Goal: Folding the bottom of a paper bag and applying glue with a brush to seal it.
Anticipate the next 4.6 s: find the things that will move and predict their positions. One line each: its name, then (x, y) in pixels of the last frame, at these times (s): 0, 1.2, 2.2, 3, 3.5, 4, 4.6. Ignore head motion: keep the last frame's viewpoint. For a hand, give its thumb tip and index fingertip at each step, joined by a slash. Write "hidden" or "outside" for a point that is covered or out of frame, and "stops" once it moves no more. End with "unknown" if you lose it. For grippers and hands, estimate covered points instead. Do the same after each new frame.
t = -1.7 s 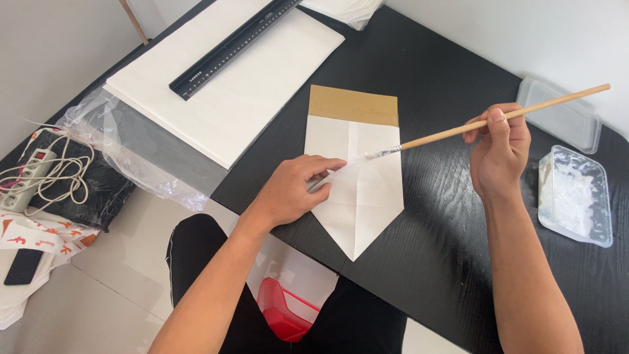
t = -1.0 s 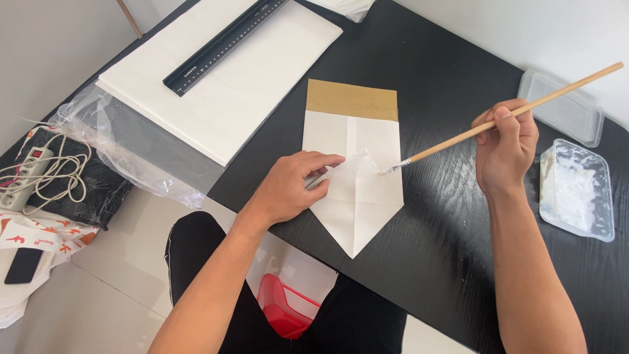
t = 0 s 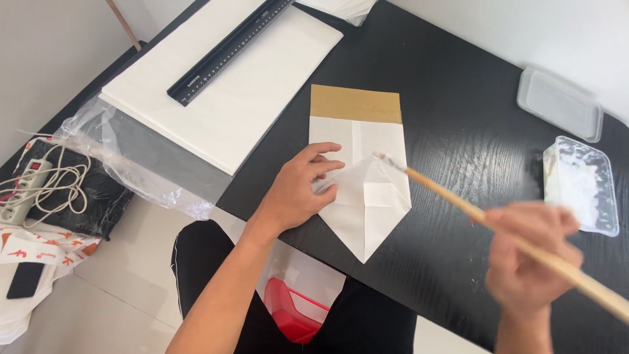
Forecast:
long wooden-handled brush: (482, 216) (417, 245) (415, 249) (423, 249) (420, 251) (427, 251) (419, 256)
right hand: (503, 226)/(489, 221) (426, 262)/(422, 248) (423, 264)/(417, 248) (432, 267)/(426, 250) (425, 263)/(419, 248) (435, 267)/(427, 251) (425, 268)/(417, 252)

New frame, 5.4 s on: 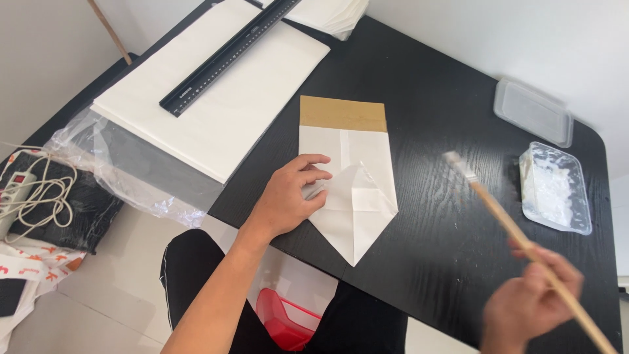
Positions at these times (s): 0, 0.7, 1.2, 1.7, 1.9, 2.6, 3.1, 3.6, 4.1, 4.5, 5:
long wooden-handled brush: (524, 244) outside (595, 253) (604, 252) stops
left hand: (324, 190)/(331, 179) (327, 192)/(334, 180) (330, 195)/(337, 181) (335, 195)/(335, 179) (334, 195)/(333, 179) (332, 195)/(338, 171) (330, 195)/(340, 170) (329, 197)/(341, 176) (331, 196)/(343, 177) (331, 197)/(344, 174) (331, 199)/(345, 182)
right hand: (531, 266)/(543, 258) outside (621, 307)/outside outside (495, 203)/(500, 177) (376, 199)/(379, 164) (378, 200)/(375, 175) (378, 199)/(372, 184) (377, 201)/(373, 177) (372, 200)/(372, 173) (371, 199)/(364, 188)

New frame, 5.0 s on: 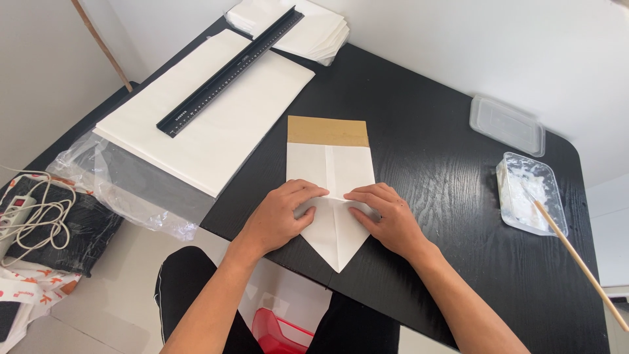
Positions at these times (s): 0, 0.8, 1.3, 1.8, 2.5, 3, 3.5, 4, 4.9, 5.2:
left hand: (314, 208)/(327, 193) (315, 217)/(329, 218) (319, 218)/(327, 224) (301, 203)/(311, 203) (301, 208)/(315, 206) (314, 219)/(330, 224) (312, 219)/(331, 224) (312, 218)/(330, 217) (318, 223)/(344, 213) (317, 223)/(343, 216)
right hand: (352, 208)/(345, 198) (355, 215)/(345, 211) (357, 219)/(344, 220) (355, 222)/(339, 226) (356, 223)/(339, 227) (356, 224)/(338, 227) (369, 217)/(352, 216) (362, 220)/(347, 222) (361, 223)/(339, 226) (361, 228)/(343, 230)

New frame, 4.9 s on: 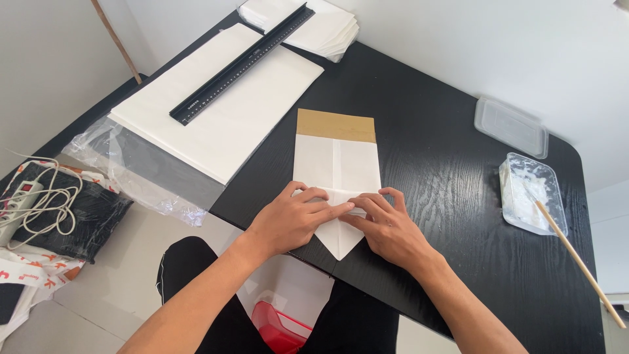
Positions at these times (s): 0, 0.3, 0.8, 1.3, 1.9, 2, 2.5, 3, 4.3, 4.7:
left hand: (325, 214)/(350, 205) (324, 213)/(350, 208) (318, 248)/(322, 230) (328, 267)/(335, 252) (335, 248)/(337, 226) (337, 247)/(337, 217) (339, 254)/(335, 218) (337, 251)/(346, 224) (342, 260)/(346, 219) (340, 259)/(346, 220)
right hand: (366, 215)/(345, 218) (366, 220)/(349, 221) (384, 254)/(360, 236) (373, 269)/(343, 253) (386, 273)/(340, 261) (385, 272)/(340, 261) (383, 269)/(344, 258) (379, 271)/(353, 251) (375, 280)/(356, 260) (372, 281)/(357, 260)

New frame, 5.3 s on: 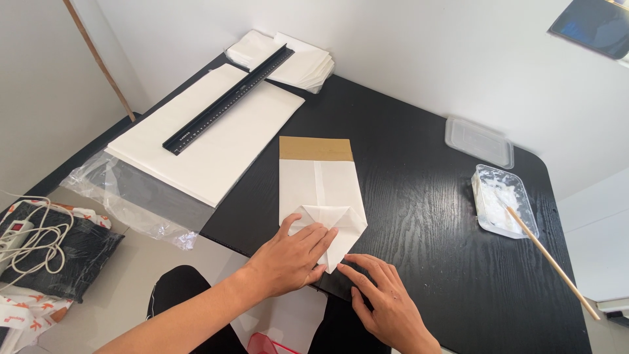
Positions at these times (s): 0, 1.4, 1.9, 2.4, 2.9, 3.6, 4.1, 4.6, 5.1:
white paper bag with brown top band: (320, 199) (320, 198) (319, 197) (320, 197) (319, 198) (317, 200) (317, 200) (317, 205) (314, 214)
left hand: (326, 267)/(333, 230) (319, 280)/(314, 245) (313, 276)/(309, 240) (312, 274)/(311, 242) (319, 277)/(320, 246) (342, 287)/(336, 258) (328, 289)/(325, 278) (305, 282)/(305, 263) (308, 278)/(302, 277)
right hand: (354, 288)/(340, 266) (347, 285)/(349, 246) (344, 273)/(350, 234) (341, 275)/(339, 249) (339, 285)/(328, 261) (342, 280)/(338, 253) (342, 278)/(338, 254) (342, 279)/(337, 262) (342, 282)/(341, 274)

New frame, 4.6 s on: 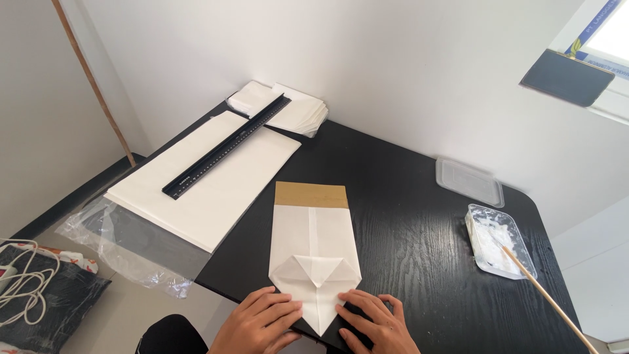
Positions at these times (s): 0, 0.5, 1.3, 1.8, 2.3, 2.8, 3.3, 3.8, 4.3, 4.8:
left hand: (302, 333)/(302, 311) (305, 329)/(299, 328) (306, 321)/(302, 315) (315, 326)/(323, 320) (295, 318)/(294, 318) (302, 323)/(301, 320) (295, 313)/(289, 315) (307, 322)/(300, 309) (310, 324)/(314, 318) (332, 319)/(327, 321)
right hand: (342, 329)/(336, 309) (342, 332)/(339, 323) (338, 327)/(336, 321) (337, 328)/(334, 320) (339, 322)/(339, 318) (331, 327)/(321, 320) (340, 318)/(340, 315) stops

